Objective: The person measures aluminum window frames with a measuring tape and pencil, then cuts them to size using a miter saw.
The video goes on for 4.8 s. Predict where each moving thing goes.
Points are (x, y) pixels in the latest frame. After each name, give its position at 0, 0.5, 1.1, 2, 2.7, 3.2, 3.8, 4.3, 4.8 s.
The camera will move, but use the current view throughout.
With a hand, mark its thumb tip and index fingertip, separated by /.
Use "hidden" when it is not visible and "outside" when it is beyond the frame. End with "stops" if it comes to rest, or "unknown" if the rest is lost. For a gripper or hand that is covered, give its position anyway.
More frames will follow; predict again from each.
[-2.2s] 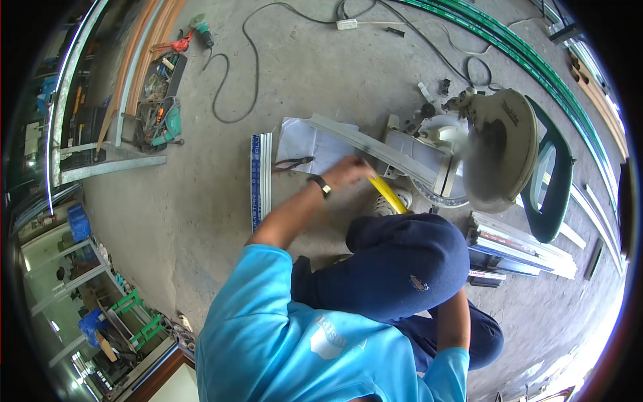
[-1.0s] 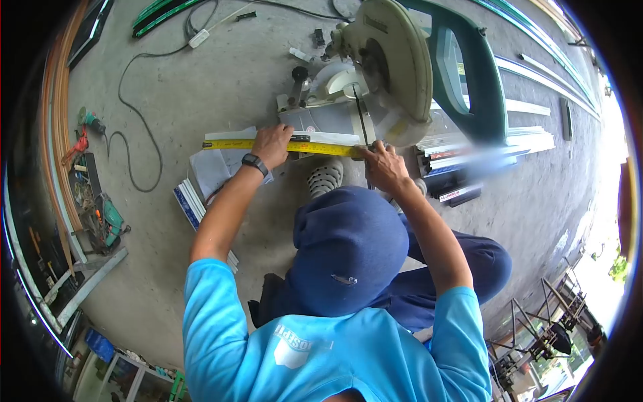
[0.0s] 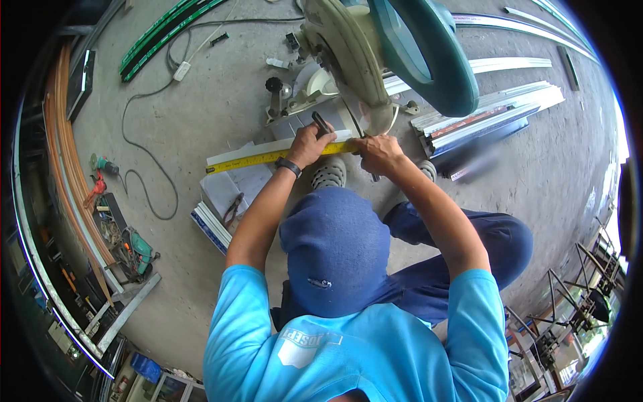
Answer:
black marking pencil: (321, 123) (324, 124) (309, 123) (262, 146) (265, 145) (271, 132) (275, 131) stops
short aluminum frame profile: (279, 148) (279, 148) (279, 148) (285, 147) (288, 136) (288, 126) stops
miter saw with teal handle: (362, 55) (362, 55) (362, 55) (362, 55) (362, 55) (361, 60) (369, 81) (364, 82) (363, 84)
left hand: (334, 136)/(330, 131) (335, 136)/(331, 132) (325, 127)/(324, 127) (265, 164)/(254, 142) (273, 163)/(258, 144) (281, 146)/(266, 127) (285, 143)/(263, 125) stops
right hand: (368, 157)/(350, 148) (367, 157)/(350, 147) (365, 159)/(352, 146) (367, 199)/(364, 182) (519, 119)/(521, 86) outside/(400, 19) (442, 90)/(410, 103) (441, 109)/(409, 116) (440, 115)/(409, 119)

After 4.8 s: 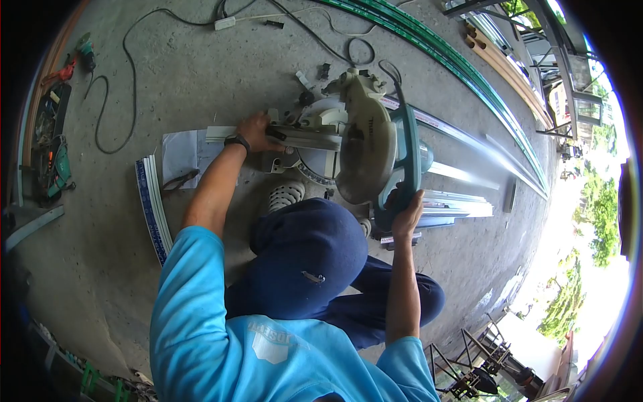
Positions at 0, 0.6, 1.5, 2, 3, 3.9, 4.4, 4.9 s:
black marking pencil: (276, 134) (277, 134) hidden hidden (160, 207) (203, 196) (230, 190) (218, 162)
short aluminum frame profile: (289, 137) (290, 137) (303, 138) (304, 139) (171, 207) (181, 206) stops
long aluminum frame profile: (450, 171) (450, 171) (450, 171) (450, 171) (450, 171) (436, 169) (429, 167) (339, 170)
miter saw with teal handle: (372, 143) (371, 142) (367, 143) (362, 144) (392, 125) stops
left hand: (278, 148)/(270, 121) (279, 148)/(269, 119) (280, 147)/(273, 122) (280, 147)/(270, 124) (169, 202)/(153, 213) (215, 212)/(210, 214) (239, 194)/(235, 194) (236, 164)/(227, 174)
right hand: (425, 192)/(398, 185) (424, 192)/(398, 185) (412, 198)/(397, 197) (396, 205)/(387, 202) (361, 189)/(364, 189) (380, 169)/(383, 175) (355, 158)/(350, 160) (287, 201)/(292, 193)

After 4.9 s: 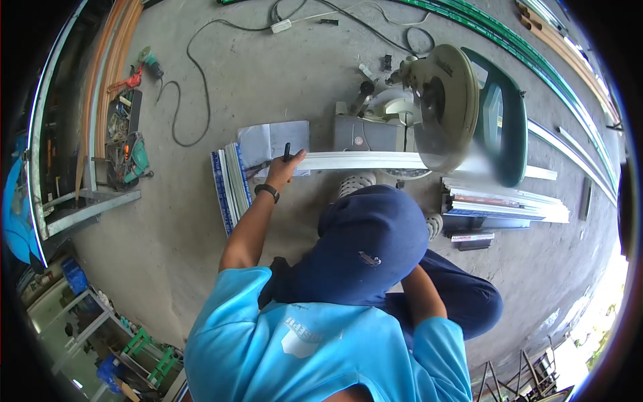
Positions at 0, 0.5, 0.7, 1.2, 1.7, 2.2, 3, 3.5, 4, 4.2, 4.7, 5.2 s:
yellow measuring tape: hidden hidden hidden (327, 163) (348, 146) (363, 151) (369, 153) (372, 155) (335, 167) (323, 193) hidden hidden
black marking pencil: (287, 152) (235, 130) (235, 135) (234, 148) (254, 124) (340, 118) (359, 124) (361, 130) (297, 127) (255, 130) (302, 128) (337, 122)
long aluminum frame profile: (407, 160) (392, 150) (383, 149) (383, 149) (405, 149) (407, 149) (407, 149) (407, 149) (405, 153) (404, 153) (411, 149) (411, 134)
left hand: (303, 153)/(297, 163) (251, 131)/(243, 138) (331, 167)/(333, 169) (248, 145)/(248, 149) (265, 125)/(258, 127) (354, 127)/(353, 133) (367, 137)/(363, 134) (368, 140)/(364, 135) (311, 129)/(314, 127) (266, 133)/(265, 130) (309, 146)/(296, 127) (341, 136)/(328, 121)
right hand: (354, 189)/(359, 182) (359, 191)/(365, 178) (360, 191)/(366, 177) (402, 194)/(403, 177) (423, 171)/(424, 164) (426, 172)/(424, 163) (426, 176)/(424, 163) (425, 176)/(423, 165) (404, 197)/(404, 178) (388, 214)/(388, 195) (404, 233)/(401, 216) (514, 89)/(538, 87)

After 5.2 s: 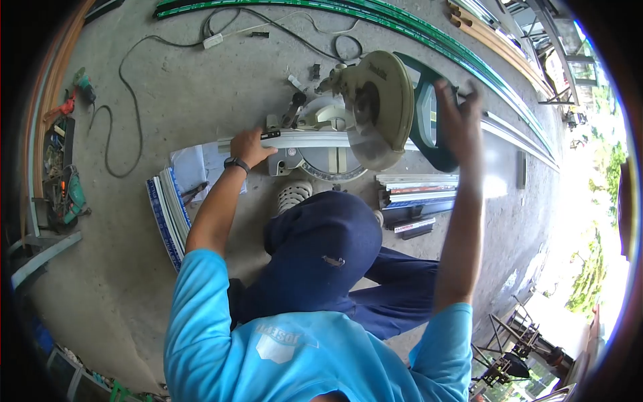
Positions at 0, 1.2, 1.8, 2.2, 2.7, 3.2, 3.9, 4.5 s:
miter saw with teal handle: (385, 111) (369, 130) (367, 131) (367, 132) stops
right hand: (448, 87)/(470, 82) (428, 167)/(402, 166) (424, 171)/(399, 170) (423, 172)/(398, 170) (423, 173)/(397, 172) (422, 173)/(397, 172) (420, 176)/(396, 174) (415, 179)/(394, 176)

